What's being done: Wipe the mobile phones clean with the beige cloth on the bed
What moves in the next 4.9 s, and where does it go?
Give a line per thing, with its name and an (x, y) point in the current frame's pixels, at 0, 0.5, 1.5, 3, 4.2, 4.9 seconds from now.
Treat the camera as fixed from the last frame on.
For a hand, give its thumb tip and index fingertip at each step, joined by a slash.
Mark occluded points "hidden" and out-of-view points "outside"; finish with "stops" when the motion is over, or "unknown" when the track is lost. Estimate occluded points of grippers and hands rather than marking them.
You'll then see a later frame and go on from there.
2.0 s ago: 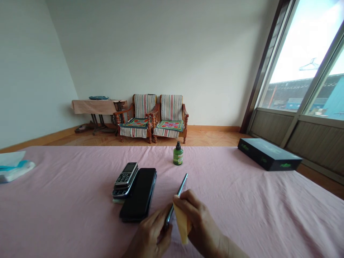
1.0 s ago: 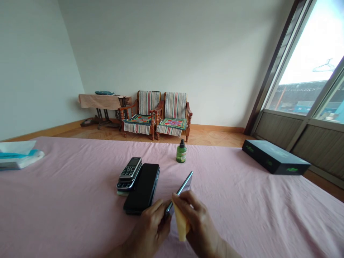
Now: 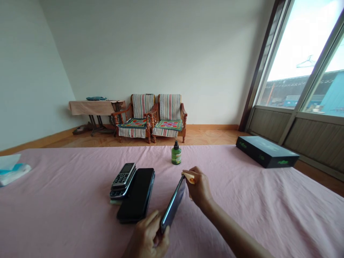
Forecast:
beige cloth: (189, 177) (192, 174) (188, 186) (199, 178) (186, 197) (181, 218)
left hand: (165, 226)/(169, 229) (165, 225)/(168, 229) (164, 226)/(169, 227) (172, 224)/(166, 193) (168, 232)/(172, 238) (166, 232)/(172, 235)
right hand: (188, 179)/(182, 181) (190, 180)/(186, 182) (186, 183)/(178, 176) (196, 184)/(197, 185) (180, 192)/(173, 187) (177, 209)/(168, 201)

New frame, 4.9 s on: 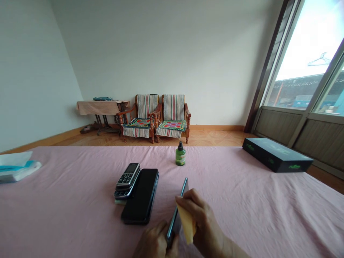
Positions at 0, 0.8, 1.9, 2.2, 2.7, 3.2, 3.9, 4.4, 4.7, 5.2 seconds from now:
blue smartphone: (177, 209) (183, 208) (184, 205) (185, 208) (185, 208) (186, 207) (181, 190) stops
beige cloth: (186, 221) (193, 208) (186, 247) (195, 221) (199, 188) (202, 195) (213, 204) (187, 220) (187, 222) (194, 222)
left hand: (170, 235)/(176, 238) (176, 239)/(179, 239) (177, 236)/(178, 242) (176, 234)/(180, 235) (174, 231)/(177, 239) (173, 230)/(182, 215) (180, 195)/(181, 193) (179, 199)/(182, 196) stops
right hand: (181, 212)/(173, 203) (189, 204)/(181, 195) (182, 244)/(173, 224) (189, 218)/(183, 202) (199, 185)/(189, 177) (200, 193)/(192, 183) (202, 196)/(195, 184) (192, 218)/(184, 197) (194, 216)/(183, 197) (198, 213)/(186, 201)

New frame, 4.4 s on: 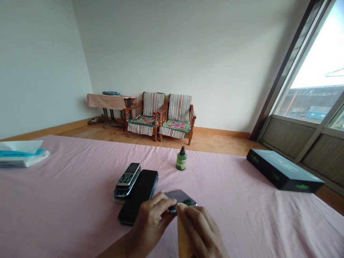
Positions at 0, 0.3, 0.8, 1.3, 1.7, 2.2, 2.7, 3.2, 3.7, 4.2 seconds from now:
beige cloth: (183, 235) (183, 238) (190, 238) (188, 240) (194, 240) (190, 239) (190, 240) (186, 244) stops
right hand: (189, 233)/(183, 210) (191, 231)/(182, 210) (195, 230)/(185, 213) (195, 233)/(184, 217) (195, 236)/(187, 216) (191, 254)/(183, 215) (191, 251)/(183, 215) (191, 252)/(182, 220) (190, 233)/(179, 220) (193, 229)/(181, 222)

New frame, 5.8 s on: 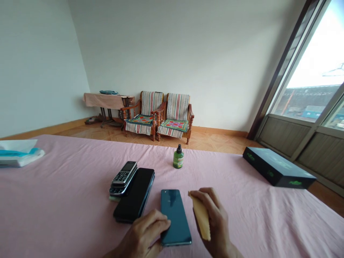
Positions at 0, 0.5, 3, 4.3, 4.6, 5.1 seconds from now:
blue smartphone: (175, 216) (167, 216) (168, 226) (169, 223) stops
beige cloth: (200, 216) (179, 244) (167, 219) (177, 219) (177, 201) (179, 215)
left hand: (157, 233)/(173, 228) outside/(164, 242) (153, 255)/(159, 243) (154, 256)/(162, 230) stops
right hand: (196, 211)/(191, 198) (173, 254)/(170, 239) (165, 215)/(160, 217) (172, 215)/(168, 217) (177, 197)/(170, 197) (177, 211)/(172, 209)

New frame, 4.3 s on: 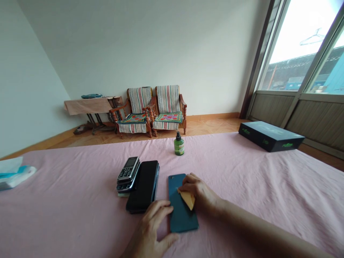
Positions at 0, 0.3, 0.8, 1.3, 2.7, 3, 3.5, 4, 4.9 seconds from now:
beige cloth: (188, 199) (185, 183) (188, 194) (171, 186) (188, 188) (201, 235) (181, 248) (195, 244) (180, 197)
right hand: (182, 196)/(179, 198) (184, 180)/(178, 181) (186, 192)/(181, 191) (171, 183)/(168, 185) (186, 185)/(181, 187) (196, 237)/(189, 228) (173, 237)/(170, 243) (187, 238)/(183, 245) (178, 191)/(172, 194)

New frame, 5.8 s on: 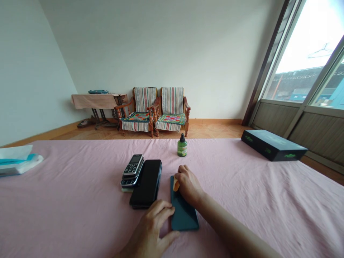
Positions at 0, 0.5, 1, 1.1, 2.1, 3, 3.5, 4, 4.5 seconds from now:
blue smartphone: (183, 204) (183, 203) (181, 198) (181, 199) (183, 202) (175, 191) (169, 194) (189, 178) (214, 163)
beige cloth: (176, 185) (175, 184) (188, 239) (193, 239) (205, 244) (207, 202) (228, 176) (215, 196) (237, 185)
left hand: (172, 233)/(179, 214) (172, 232)/(177, 217) (168, 228)/(174, 210) (170, 228)/(178, 207) (173, 233)/(179, 210) (173, 212)/(175, 195) (169, 203)/(165, 205) (190, 186)/(187, 188) (216, 165)/(215, 164)
right hand: (178, 179)/(176, 184) (174, 180)/(171, 184) (179, 232)/(176, 235) (183, 228)/(179, 232) (199, 247)/(192, 244) (191, 200)/(189, 204) (218, 172)/(214, 173) (215, 198)/(208, 196) (231, 181)/(225, 178)

